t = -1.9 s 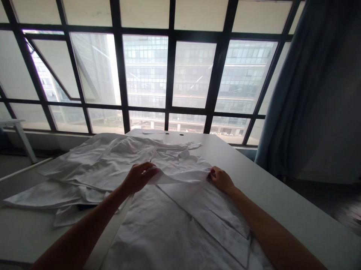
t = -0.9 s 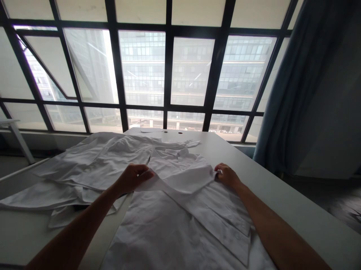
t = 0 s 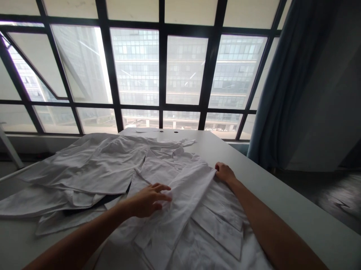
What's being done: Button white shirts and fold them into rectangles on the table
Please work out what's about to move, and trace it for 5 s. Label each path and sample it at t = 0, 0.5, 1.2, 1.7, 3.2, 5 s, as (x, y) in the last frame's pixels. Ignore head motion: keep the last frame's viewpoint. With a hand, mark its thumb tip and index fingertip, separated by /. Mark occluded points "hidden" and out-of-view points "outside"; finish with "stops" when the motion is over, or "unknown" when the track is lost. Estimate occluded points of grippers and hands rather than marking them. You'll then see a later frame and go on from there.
white button-up shirt: (183, 214) (188, 207) (193, 204) (199, 203) (179, 189) (174, 177)
left hand: (161, 208)/(173, 202) (195, 163)/(192, 160) (199, 156)/(197, 152) (197, 153)/(197, 152) (155, 162)/(154, 157) (161, 152)/(161, 149)
right hand: (218, 171)/(216, 170) (219, 171)/(215, 170) (219, 170)/(216, 169) (222, 170)/(219, 169) (201, 153)/(203, 155) (195, 152)/(197, 148)

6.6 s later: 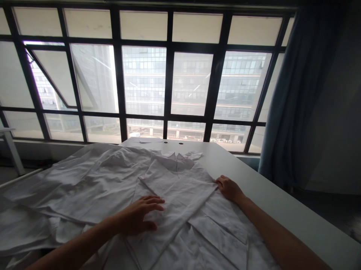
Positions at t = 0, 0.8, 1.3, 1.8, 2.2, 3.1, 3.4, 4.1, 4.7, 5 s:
white button-up shirt: (182, 214) (184, 220) (183, 215) (183, 213) (182, 208) (180, 186) (178, 196) (184, 224) (184, 224) (185, 227)
left hand: (158, 230)/(164, 213) outside/(171, 222) (162, 228)/(168, 207) (160, 187)/(161, 179) (159, 167)/(155, 166) (155, 135)/(151, 134) unknown
right hand: (219, 182)/(216, 183) (223, 186)/(223, 188) (209, 173)/(211, 176) (209, 172)/(210, 174) (206, 170)/(208, 170) (210, 144)/(212, 143) (200, 170)/(202, 162) (215, 191)/(218, 184) (222, 202)/(223, 192) (226, 204)/(225, 189)

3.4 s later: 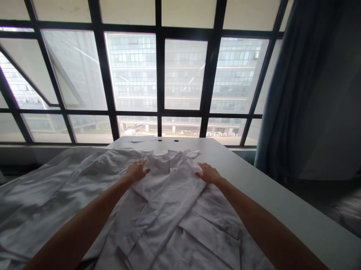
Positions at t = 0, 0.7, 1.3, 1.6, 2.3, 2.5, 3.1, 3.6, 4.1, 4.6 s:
white button-up shirt: (172, 206) (179, 247) (179, 247) (180, 248) (195, 269) (200, 263) (191, 258) (179, 248) (182, 251) (182, 239)
right hand: (197, 172)/(199, 163) (215, 198)/(218, 188) (223, 212)/(224, 197) (229, 215)/(226, 195) (248, 247)/(242, 238) (245, 244)/(239, 235) (228, 250)/(223, 241) outside/(180, 266) outside outside

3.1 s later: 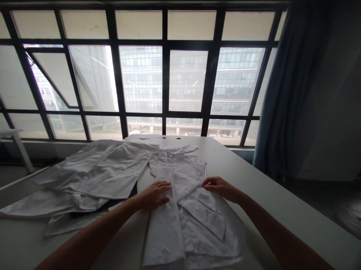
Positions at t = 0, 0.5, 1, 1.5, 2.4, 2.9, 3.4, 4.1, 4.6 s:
white button-up shirt: (183, 202) (177, 200) (178, 201) (179, 199) stops
left hand: (169, 200)/(173, 189) (169, 206)/(173, 191) (170, 209)/(175, 193) (173, 197)/(177, 197) (175, 196)/(176, 184) (168, 187)/(173, 185) (168, 166)/(167, 162) (198, 175)/(195, 169) (196, 165)/(194, 161)
right hand: (202, 188)/(202, 189) (173, 201)/(176, 200) (181, 225)/(177, 226) (181, 203)/(182, 204) (176, 202)/(175, 198) (169, 217)/(165, 206) (168, 213)/(161, 196) stops

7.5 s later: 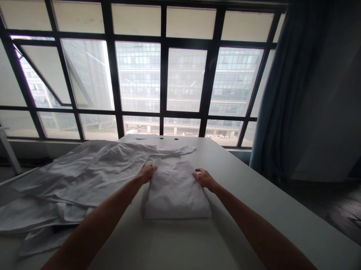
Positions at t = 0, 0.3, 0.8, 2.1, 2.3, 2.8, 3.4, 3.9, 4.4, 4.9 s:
white button-up shirt: (176, 192) (175, 192) (173, 190) (173, 190) (173, 190) (173, 190) (176, 192) (174, 188) (177, 189) (189, 187)
left hand: (160, 167)/(159, 168) (158, 179)/(154, 170) (175, 203)/(177, 191) (167, 174)/(164, 167) (165, 172)/(160, 166) (172, 174)/(168, 168) (172, 172)/(167, 167) (171, 186)/(169, 179) (172, 200)/(172, 185) (178, 202)/(178, 187)
right hand: (193, 173)/(195, 171) (191, 185)/(196, 177) (173, 198)/(175, 186) (172, 177)/(174, 170) (174, 176)/(180, 169) (173, 173)/(177, 166) (182, 172)/(187, 166) (177, 185)/(182, 178) (186, 184)/(190, 177) (178, 187)/(182, 180)

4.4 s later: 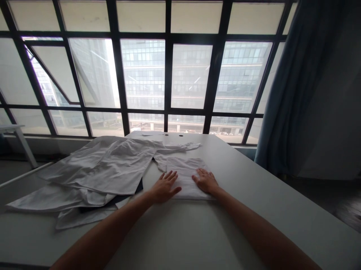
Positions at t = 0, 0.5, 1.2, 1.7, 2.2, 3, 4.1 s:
white button-up shirt: (185, 178) (197, 177) (202, 173) (239, 169) (253, 169) stops
white button-up shirt: (109, 165) (109, 165) (109, 165) (109, 165) (109, 165) (110, 161) (129, 180)
left hand: (181, 188)/(180, 176) (187, 190)/(186, 178) (172, 179)/(171, 174) (172, 181)/(171, 175) (172, 180)/(172, 176) (144, 145)/(142, 147) (150, 181)/(148, 169)
right hand: (193, 175)/(197, 169) (186, 178)/(189, 172) (180, 178)/(184, 170) (222, 172)/(222, 167) (236, 170)/(236, 168) (201, 176)/(200, 175) unknown

